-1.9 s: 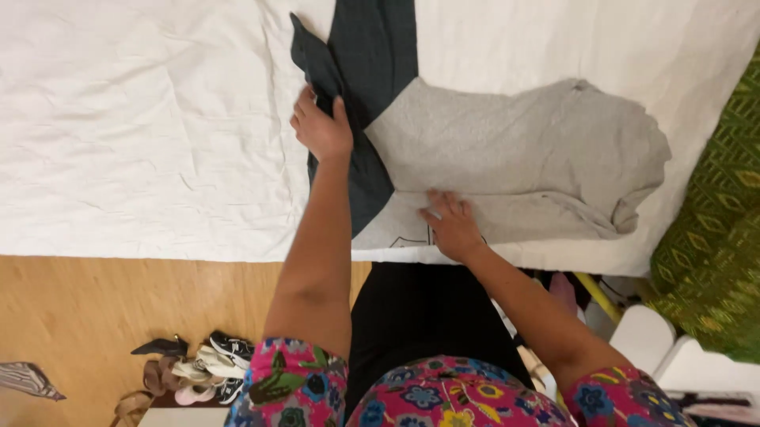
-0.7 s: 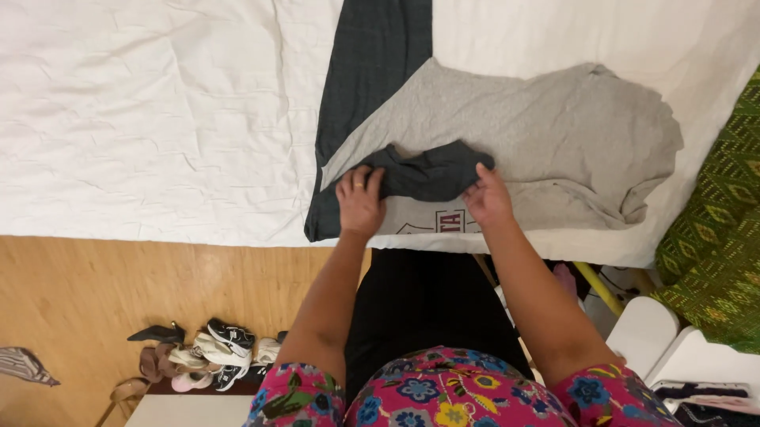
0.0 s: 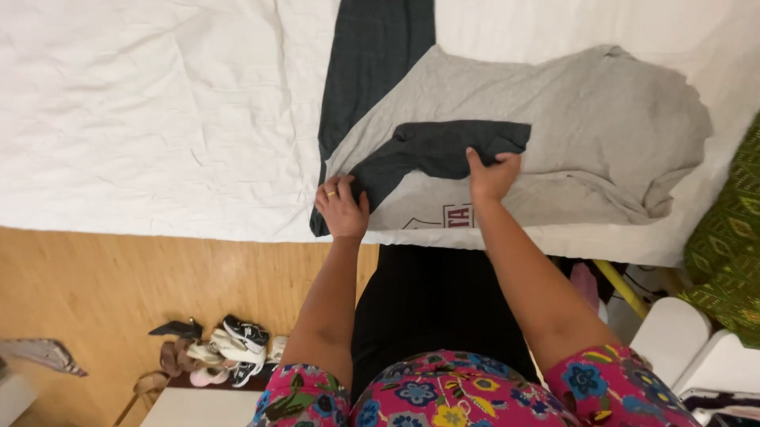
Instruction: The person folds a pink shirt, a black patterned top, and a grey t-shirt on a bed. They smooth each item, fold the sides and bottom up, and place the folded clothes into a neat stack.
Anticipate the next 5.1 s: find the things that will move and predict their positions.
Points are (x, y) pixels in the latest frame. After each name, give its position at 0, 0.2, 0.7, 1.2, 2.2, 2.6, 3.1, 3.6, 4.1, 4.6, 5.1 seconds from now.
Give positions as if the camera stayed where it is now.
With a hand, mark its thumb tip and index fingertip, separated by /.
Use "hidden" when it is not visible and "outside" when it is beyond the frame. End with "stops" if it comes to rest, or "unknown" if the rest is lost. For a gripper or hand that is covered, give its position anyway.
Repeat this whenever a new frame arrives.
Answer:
grey t-shirt with dark sleeves: (493, 133) (487, 122) (476, 125) (470, 138) (457, 152) (477, 138) (501, 146) (462, 160) (476, 194) (481, 194) (473, 192)
left hand: (363, 194)/(350, 176) (357, 193)/(341, 171) (331, 210)/(322, 185) (307, 208)/(307, 196) (358, 225)/(356, 201) (400, 205)/(396, 172) (435, 176)/(435, 136) (388, 113)/(382, 105) (288, 186)/(286, 191) (311, 242)/(313, 223) (331, 226)/(309, 203)
right hand: (475, 149)/(499, 153) (494, 144)/(499, 145) (528, 175)/(528, 168) (520, 210)/(521, 203) (450, 225)/(470, 193) (457, 216)/(474, 184) (545, 143)/(560, 110) (515, 100)/(518, 87) (586, 169)/(575, 159) (588, 219)/(563, 199) (557, 226)/(548, 201)

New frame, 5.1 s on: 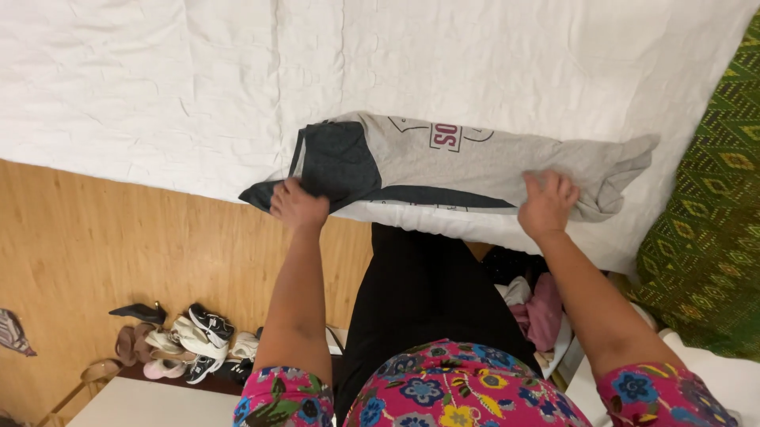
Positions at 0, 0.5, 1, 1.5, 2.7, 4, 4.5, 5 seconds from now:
grey t-shirt with dark sleeves: (454, 170) (474, 176) (473, 183) (474, 184) (466, 192) (398, 193) stops
left hand: (318, 204)/(298, 182) (336, 135)/(327, 160) (332, 148)/(342, 150) (347, 138)/(349, 149) (362, 174)/(341, 165) (446, 174)/(470, 137) (455, 179)/(486, 144) (449, 177)/(456, 161)
right hand: (532, 199)/(522, 176) (476, 186)/(467, 165) (474, 185)/(469, 159) (473, 197)/(470, 163) (575, 152)/(616, 133) (499, 118)/(498, 111) (541, 128)/(563, 108) (495, 147)/(498, 147)

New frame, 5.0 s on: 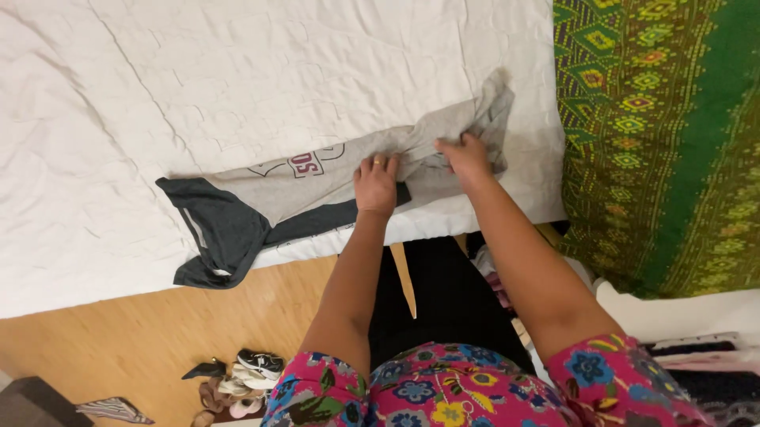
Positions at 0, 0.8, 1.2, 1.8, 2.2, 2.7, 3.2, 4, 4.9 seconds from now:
grey t-shirt with dark sleeves: (337, 186) (340, 178) (355, 176) (349, 172) (342, 167) (347, 165) (297, 192) (335, 204) (363, 197)
left hand: (390, 173)/(396, 156) (444, 215)/(452, 175) (460, 201)/(462, 145) (457, 195)/(481, 166) (464, 192)/(489, 165) (434, 138)/(423, 126) (311, 183)/(353, 174) (369, 218)/(349, 194) (359, 214)/(348, 202)
right hand: (438, 140)/(444, 138) (496, 123)/(522, 110) (516, 116)/(527, 96) (519, 168)/(531, 162) (516, 140)/(531, 140) (480, 124)/(488, 114) (390, 208)/(397, 184) (439, 197)/(459, 188) (494, 190)/(501, 186)

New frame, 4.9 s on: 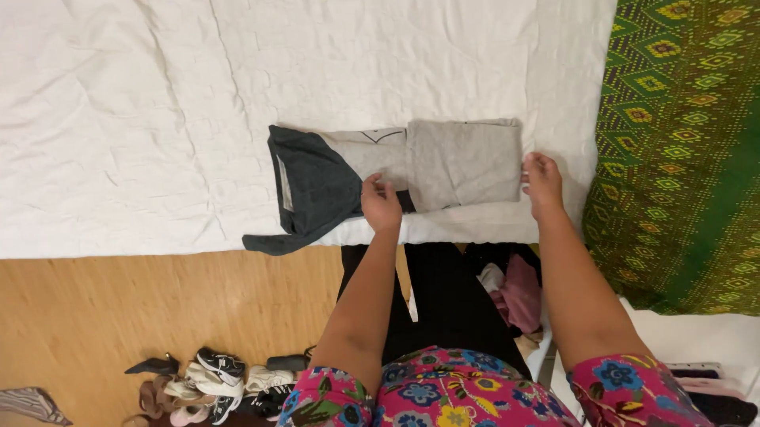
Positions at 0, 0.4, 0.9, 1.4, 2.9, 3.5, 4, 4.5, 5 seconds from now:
grey t-shirt with dark sleeves: (394, 170) (389, 172) (399, 170) (402, 156) (437, 170) (437, 167) (436, 168) (419, 156) (415, 154)
left hand: (392, 185)/(380, 174) (426, 195)/(418, 179) (318, 221)/(312, 226) (293, 226)/(295, 231) (375, 194)/(372, 165) (360, 163)/(347, 151) (327, 159)/(322, 137) (411, 190)/(413, 180) (424, 196)/(420, 178)
right hand: (524, 157)/(527, 157) (495, 175)/(504, 169) (423, 193)/(427, 170) (361, 216)/(356, 197) (514, 175)/(505, 160) (526, 160)/(525, 149) (530, 146)/(536, 130) (515, 145)/(526, 125) (514, 138)/(540, 119)

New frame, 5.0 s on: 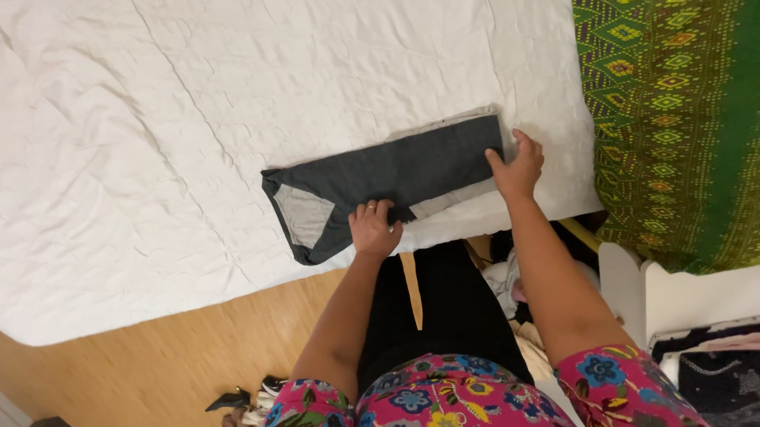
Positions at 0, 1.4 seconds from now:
grey t-shirt with dark sleeves: (386, 180) (388, 202)
left hand: (398, 222)/(391, 204) (374, 212)/(373, 192)
right hand: (492, 153)/(517, 131) (434, 189)/(451, 163)

